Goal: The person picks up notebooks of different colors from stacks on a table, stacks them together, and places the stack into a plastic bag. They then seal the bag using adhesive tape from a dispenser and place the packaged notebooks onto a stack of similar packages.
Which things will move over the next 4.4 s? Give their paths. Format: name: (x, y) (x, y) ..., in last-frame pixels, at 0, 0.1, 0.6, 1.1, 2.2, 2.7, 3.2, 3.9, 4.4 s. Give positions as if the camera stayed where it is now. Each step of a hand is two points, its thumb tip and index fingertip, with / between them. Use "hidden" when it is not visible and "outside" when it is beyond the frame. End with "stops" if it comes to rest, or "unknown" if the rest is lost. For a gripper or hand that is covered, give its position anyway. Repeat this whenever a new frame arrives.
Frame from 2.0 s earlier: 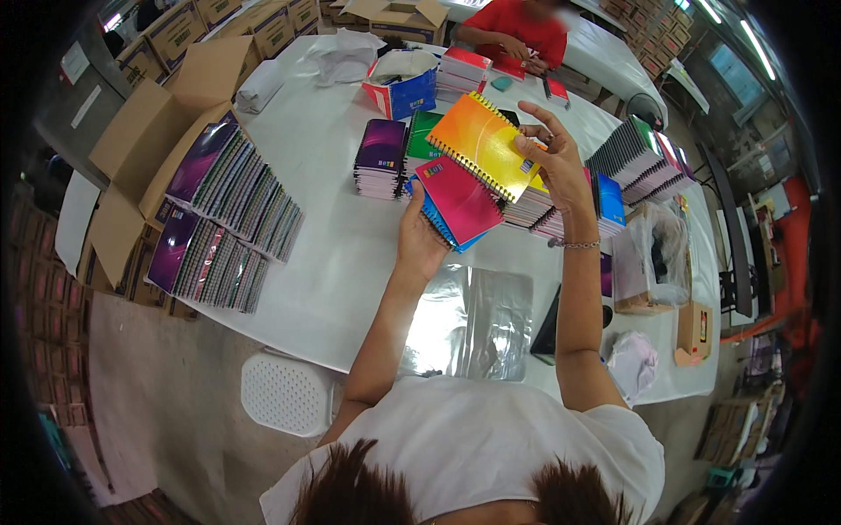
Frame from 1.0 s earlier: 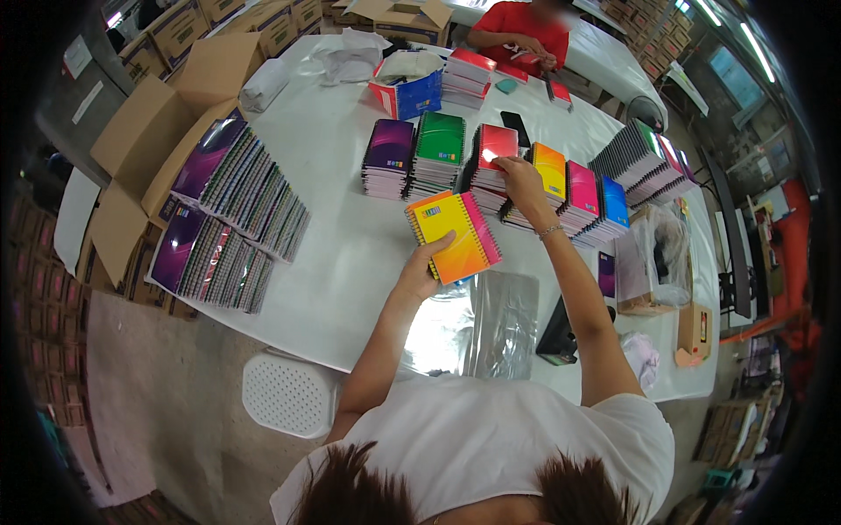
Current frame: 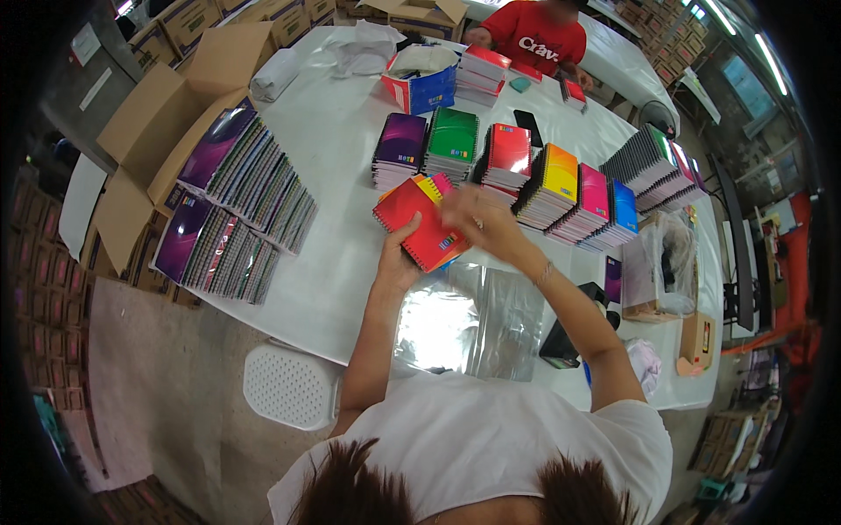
stack of spiral notebooks: (427, 226) (430, 225) (409, 230) (371, 234) (349, 241) (416, 297) (471, 347) (481, 366) (472, 356)
yellow spiral notebook: (430, 189) (434, 202) (414, 208) hidden hidden hidden hidden hidden hidden
red spiral notebook: (419, 224) (417, 226) (397, 231) hidden hidden hidden hidden hidden hidden
green spiral notebook: (452, 134) (452, 134) (451, 131) (350, 236) (323, 243) (430, 308) (500, 362) (475, 353) (505, 373)
purple spiral notebook: (401, 139) (401, 139) (401, 139) (394, 139) (377, 118) (405, 280) (466, 332) (521, 325) (464, 352)
left hand: (411, 207)/(426, 200) (412, 213)/(421, 205) (391, 218)/(401, 210) (346, 225)/(362, 214) (325, 231)/(345, 224) (383, 272)/(411, 273) (457, 328)/(470, 331) (457, 313)/(489, 326) (463, 325)/(473, 330)
right hand: (451, 221)/(446, 207) (452, 167)/(457, 149) (450, 133)/(478, 110) (389, 174)/(396, 132) (400, 119)/(390, 94) (457, 280)/(439, 268) (484, 365)/(491, 345) (540, 289)/(529, 283) (509, 355)/(489, 340)

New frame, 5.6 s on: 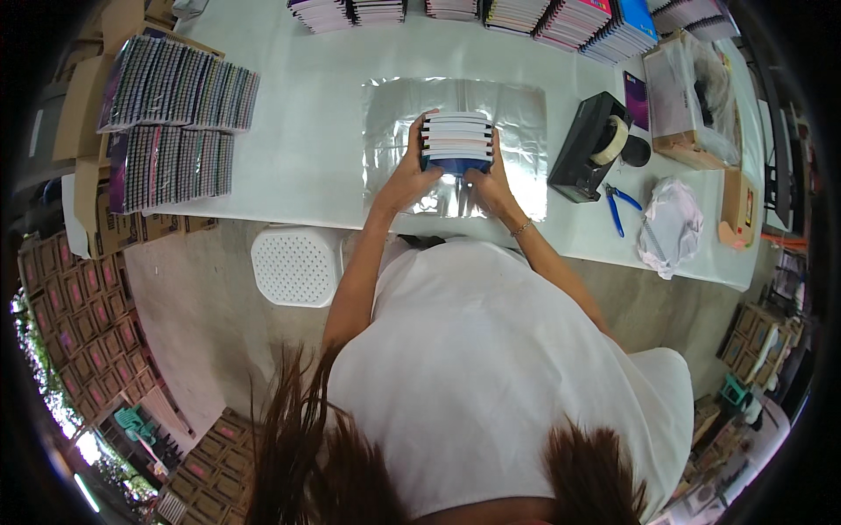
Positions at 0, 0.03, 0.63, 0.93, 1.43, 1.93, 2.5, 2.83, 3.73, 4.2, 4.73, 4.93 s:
left hand: (443, 173)/(428, 111) (443, 172)/(428, 110) (439, 175)/(418, 121) (440, 178)/(420, 129) (448, 146)/(428, 125) (446, 138)/(430, 126) (452, 142)/(426, 116) (443, 142)/(417, 114) (395, 156)/(372, 135) (395, 158)/(369, 137) (397, 159)/(375, 137) (393, 154)/(369, 133)
right hand: (466, 176)/(477, 125) (466, 176)/(477, 125) (466, 181)/(477, 134) (467, 184)/(477, 138) (477, 162)/(475, 143) (471, 153)/(480, 142) (482, 154)/(493, 135) (515, 167)/(544, 150) (506, 181)/(530, 160) (506, 182)/(533, 163) (504, 186)/(514, 159) (507, 178)/(524, 161)

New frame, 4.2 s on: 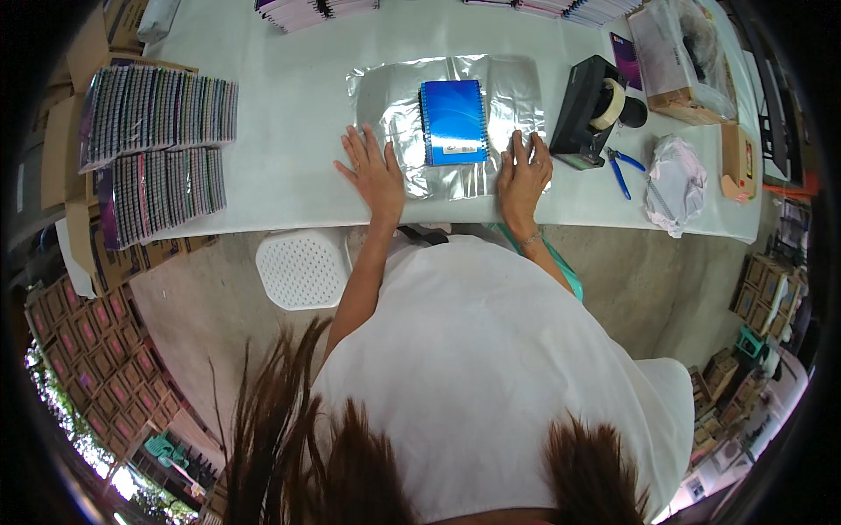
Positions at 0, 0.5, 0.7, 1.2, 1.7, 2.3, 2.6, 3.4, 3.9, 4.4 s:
left hand: (390, 146)/(359, 128) (392, 146)/(365, 128) (386, 142)/(359, 124) (384, 139)/(361, 124) (378, 133)/(364, 129) (404, 106)/(402, 103) (413, 99)/(408, 106) (453, 111)/(446, 114) (439, 144)/(445, 103) (464, 157)/(460, 97)
right hand: (507, 157)/(532, 135) (504, 161)/(512, 133) (507, 153)/(522, 133) (512, 153)/(513, 144) (512, 134)/(524, 106) (504, 113)/(506, 116) (495, 105)/(498, 113) (464, 114)/(471, 116) stops

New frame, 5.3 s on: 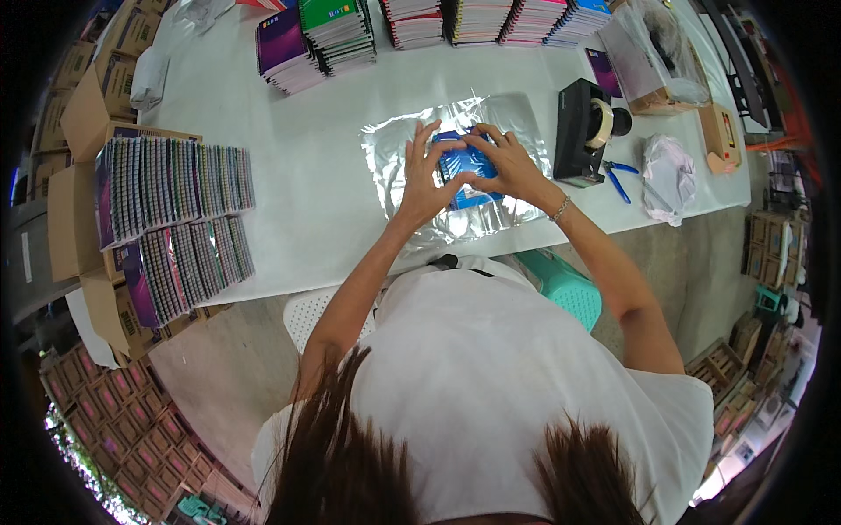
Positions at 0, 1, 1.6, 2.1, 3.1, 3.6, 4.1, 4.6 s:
stack of spiral notebooks: (467, 168) (467, 168) (467, 168) (467, 168) (460, 169) (461, 168) (447, 171) (468, 182)
piece of clear tape: hidden (596, 178) (511, 173) (460, 162) hidden hidden hidden hidden
left hand: (474, 183)/(458, 138) (465, 178)/(455, 154) (465, 181)/(455, 153) (462, 184)/(448, 153) (457, 194)/(420, 145) (463, 193)/(420, 144) (465, 192)/(423, 139) (445, 152)/(428, 120)
right hand: (473, 180)/(464, 145) (600, 177)/(597, 176) (512, 174)/(517, 177) (459, 169)/(473, 163) (467, 195)/(475, 132) (500, 175)/(484, 123) (426, 120)/(420, 82) (490, 133)/(473, 82)

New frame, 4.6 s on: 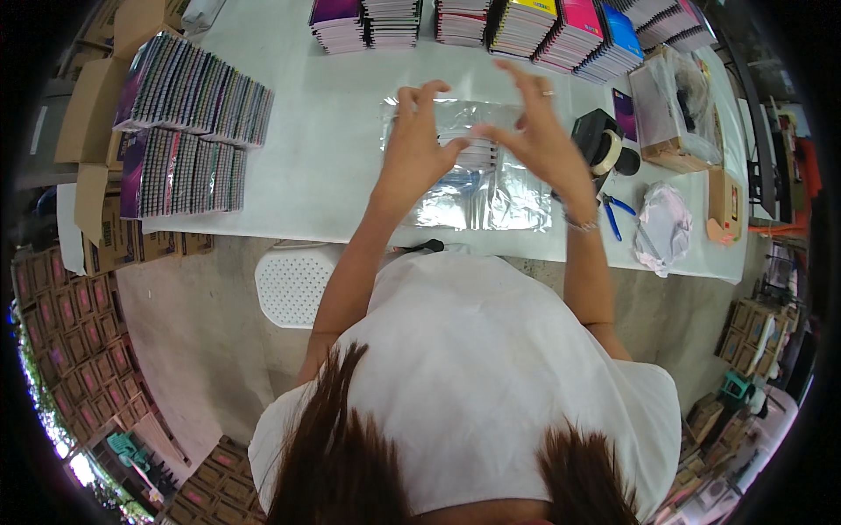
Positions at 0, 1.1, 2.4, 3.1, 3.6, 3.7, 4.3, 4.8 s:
piece of clear tape: hidden hidden hidden hidden (600, 191) (597, 199) (486, 178) (468, 168)
left hand: (454, 129)/(446, 96) (460, 190)/(431, 148) (456, 149)/(452, 137) (457, 173)/(459, 167) (462, 170)/(465, 165) (460, 170)/(464, 167) (455, 176)/(463, 173) (457, 182)/(469, 153)
right hand: (499, 122)/(496, 72) (479, 195)/(490, 156) (472, 163)/(466, 140) (571, 175)/(575, 169) (602, 193)/(596, 197) (598, 204)/(591, 209) (488, 175)/(486, 185) (471, 164)/(473, 182)

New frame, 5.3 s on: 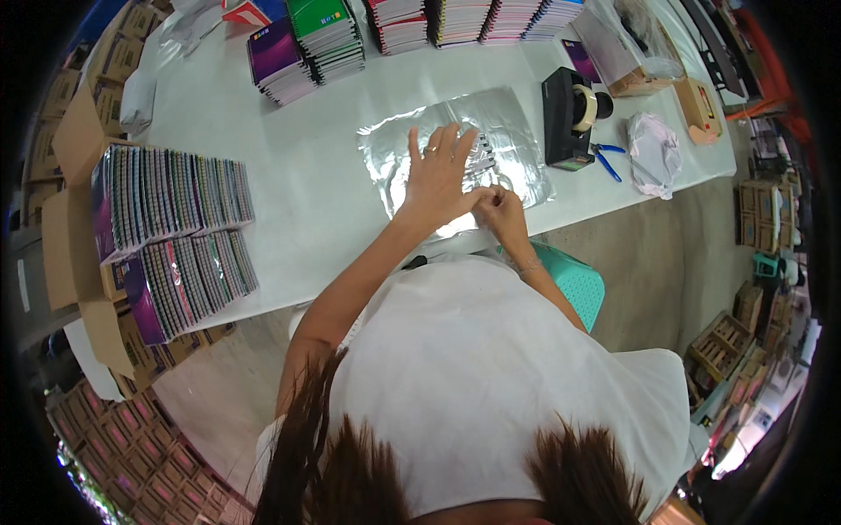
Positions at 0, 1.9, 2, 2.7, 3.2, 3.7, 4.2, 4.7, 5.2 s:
stack of spiral notebooks: (470, 157) (450, 153) (451, 153) (450, 152) (450, 154) (455, 150) stops
clear plastic wrapping sheet: (469, 159) (451, 156) (452, 155) (450, 151) (450, 153) (455, 152) stops
piece of clear tape: hidden hidden hidden hidden hidden hidden (584, 140) (583, 186) (460, 161)
left hand: (481, 188)/(476, 131) (448, 178)/(445, 156) (448, 177)/(447, 156) (443, 151)/(436, 133) (445, 148)/(440, 139) (452, 174)/(453, 162) (455, 169)/(456, 166) stops
right hand: (468, 198)/(477, 206) (471, 184)/(461, 145) (470, 183)/(461, 145) (459, 152)/(456, 138) (460, 161)/(455, 139) (465, 167)/(463, 157) (587, 143)/(581, 150) (581, 177)/(579, 184) (463, 157)/(469, 173)

